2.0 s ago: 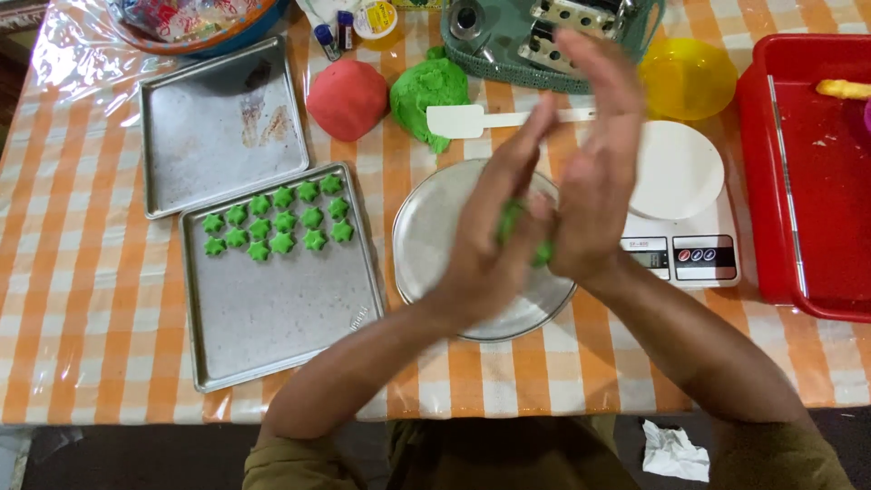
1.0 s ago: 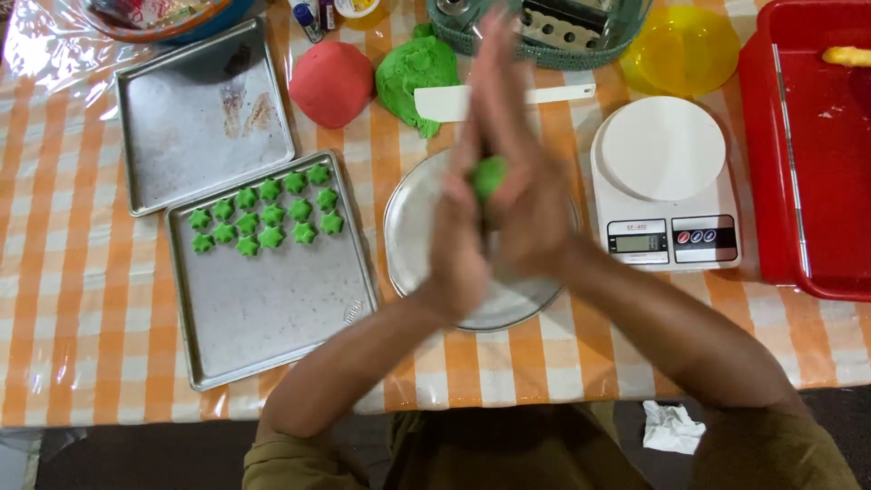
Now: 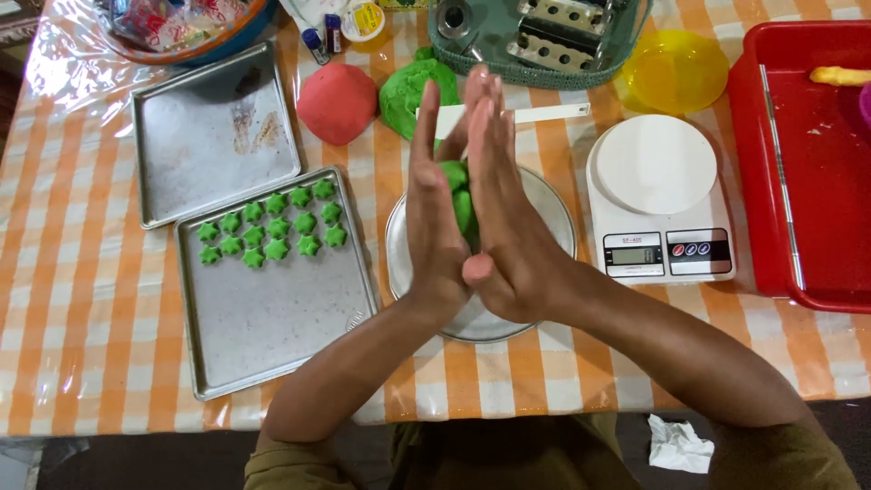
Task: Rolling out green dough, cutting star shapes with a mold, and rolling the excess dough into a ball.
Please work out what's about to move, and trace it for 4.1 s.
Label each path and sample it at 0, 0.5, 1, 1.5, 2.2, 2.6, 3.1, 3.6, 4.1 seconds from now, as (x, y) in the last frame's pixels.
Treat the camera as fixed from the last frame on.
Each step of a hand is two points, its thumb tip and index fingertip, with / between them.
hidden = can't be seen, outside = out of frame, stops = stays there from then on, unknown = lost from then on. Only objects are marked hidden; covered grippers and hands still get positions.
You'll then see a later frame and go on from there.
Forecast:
small piece of green dough: (459, 199) (481, 255) (504, 235) (471, 220) (512, 187) (520, 194) (509, 206) (465, 190) (491, 180)
left hand: (430, 182)/(431, 93) (444, 222)/(423, 120) (454, 196)/(469, 104) (435, 179)/(431, 89) (512, 179)/(501, 109) (497, 237)/(494, 117) (478, 203)/(494, 99) (419, 136)/(435, 32) (439, 181)/(473, 65)
right hand: (478, 268)/(485, 109) (495, 280)/(457, 147) (529, 213)/(489, 105) (507, 215)/(477, 117) (563, 150)/(525, 42) (600, 125)/(551, 14) (600, 196)/(565, 35) (504, 305)/(501, 104) (565, 202)/(543, 49)

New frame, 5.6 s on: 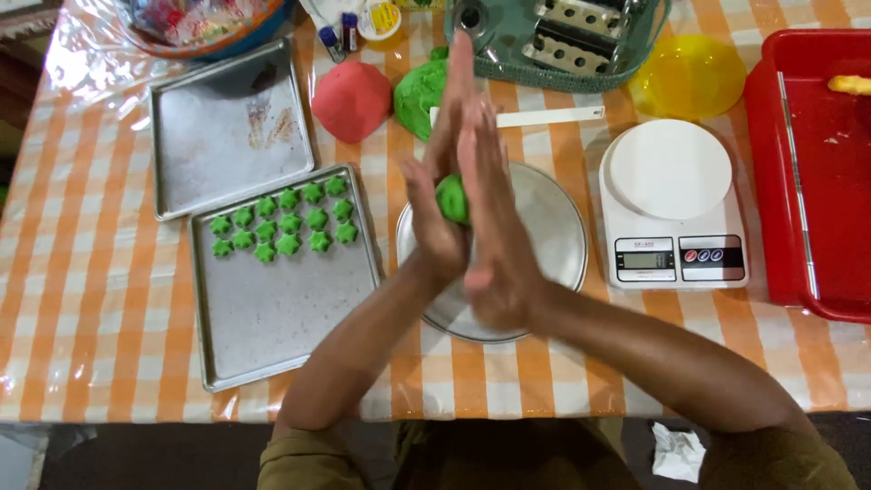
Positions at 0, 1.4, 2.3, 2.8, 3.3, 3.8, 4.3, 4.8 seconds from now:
small piece of green dough: (453, 200) (481, 131) (532, 203) (529, 180) (486, 218) (475, 228) (496, 210) (488, 193)
left hand: (456, 172)/(505, 85) (448, 118)/(440, 66) (491, 233)/(518, 119) (542, 188)/(508, 88) (503, 259)/(475, 93) (428, 210)/(449, 66) (454, 215)/(473, 78) (440, 146)/(423, 57)
right hand: (480, 280)/(475, 137) (542, 169)/(546, 52) (563, 188)/(565, 33) (589, 200)/(582, 24) (630, 151)/(564, 17) (518, 300)/(492, 138) (543, 201)/(543, 76) (573, 189)/(479, 84)

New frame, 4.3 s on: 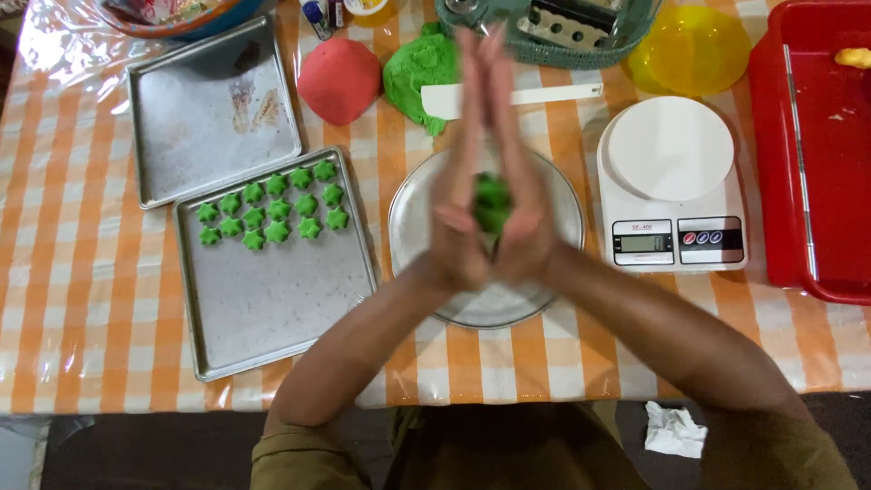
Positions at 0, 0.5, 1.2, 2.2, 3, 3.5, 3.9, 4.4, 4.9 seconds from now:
small piece of green dough: (491, 203) (482, 185) (554, 188) (516, 211) (528, 199) (508, 186) (513, 197) (494, 216) (468, 216)
left hand: (447, 208)/(466, 64) (432, 136)/(415, 41) (508, 246)/(544, 116) (501, 170)/(515, 100) (406, 145)/(404, 56) (484, 196)/(467, 89) (490, 201)/(485, 106) (461, 164)/(507, 182) (465, 185)/(499, 134)
right hand: (539, 193)/(541, 62) (570, 182)/(474, 70) (648, 110)/outside (543, 195)/(443, 143) (597, 95)/(516, 36) (502, 224)/(487, 96) (556, 161)/(518, 19) (528, 231)/(487, 76) (492, 262)/(483, 120)

